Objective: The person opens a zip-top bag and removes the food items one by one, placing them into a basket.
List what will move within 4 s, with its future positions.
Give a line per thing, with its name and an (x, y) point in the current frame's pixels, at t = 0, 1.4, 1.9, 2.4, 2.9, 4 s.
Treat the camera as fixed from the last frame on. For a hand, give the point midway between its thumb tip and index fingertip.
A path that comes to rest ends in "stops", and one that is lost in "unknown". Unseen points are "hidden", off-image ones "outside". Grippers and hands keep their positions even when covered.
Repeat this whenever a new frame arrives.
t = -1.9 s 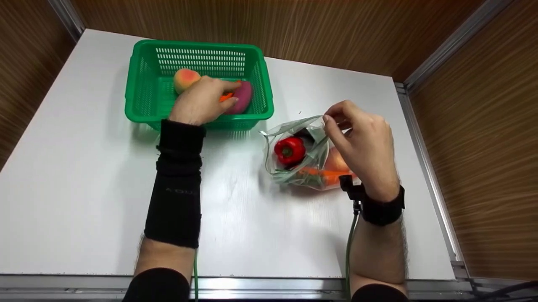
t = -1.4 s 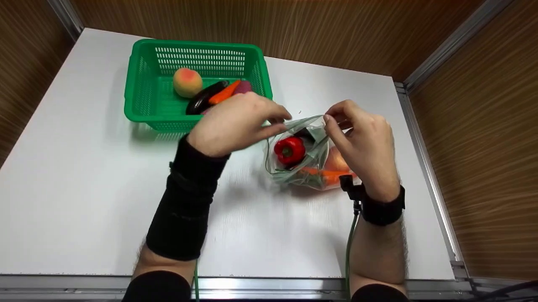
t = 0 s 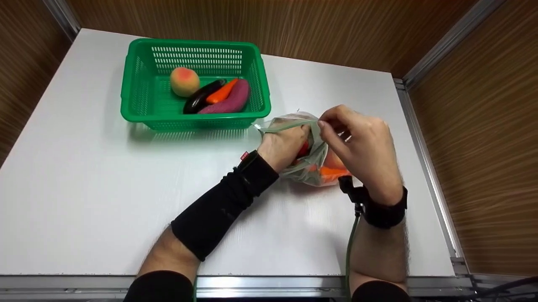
red bell pepper: (303, 149) (297, 156) (306, 152) (296, 143) (261, 113) (174, 97)
left hand: (304, 127) (301, 153) (310, 155) (306, 146) (275, 111) (182, 83)
right hand: (326, 122) (323, 123) (332, 115) stops

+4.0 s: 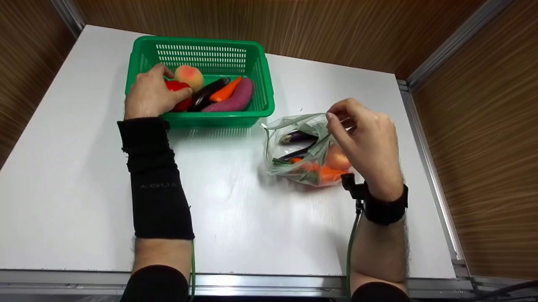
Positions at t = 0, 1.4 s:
left hand: (186, 81) (209, 78)

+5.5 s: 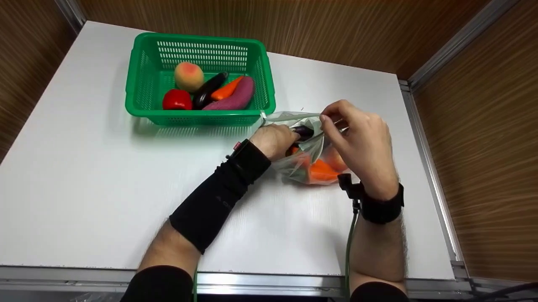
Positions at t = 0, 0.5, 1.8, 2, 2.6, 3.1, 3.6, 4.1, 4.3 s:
carrot with green leaves: (299, 154) (299, 154) (299, 154) (299, 154) (304, 158) (305, 159) (302, 151) (301, 136) (288, 128)
dark purple eggplant: (303, 132) (304, 133) (303, 134) (297, 137) hidden hidden hidden hidden (291, 143)
left hand: (294, 145) (303, 145) (302, 128) (299, 123) (304, 146) (293, 151) (300, 149) (295, 138) (285, 129)

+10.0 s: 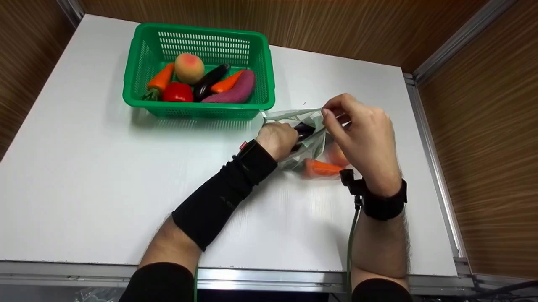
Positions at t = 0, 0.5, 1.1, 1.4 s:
left hand: (288, 142) (293, 130) (299, 121) unknown

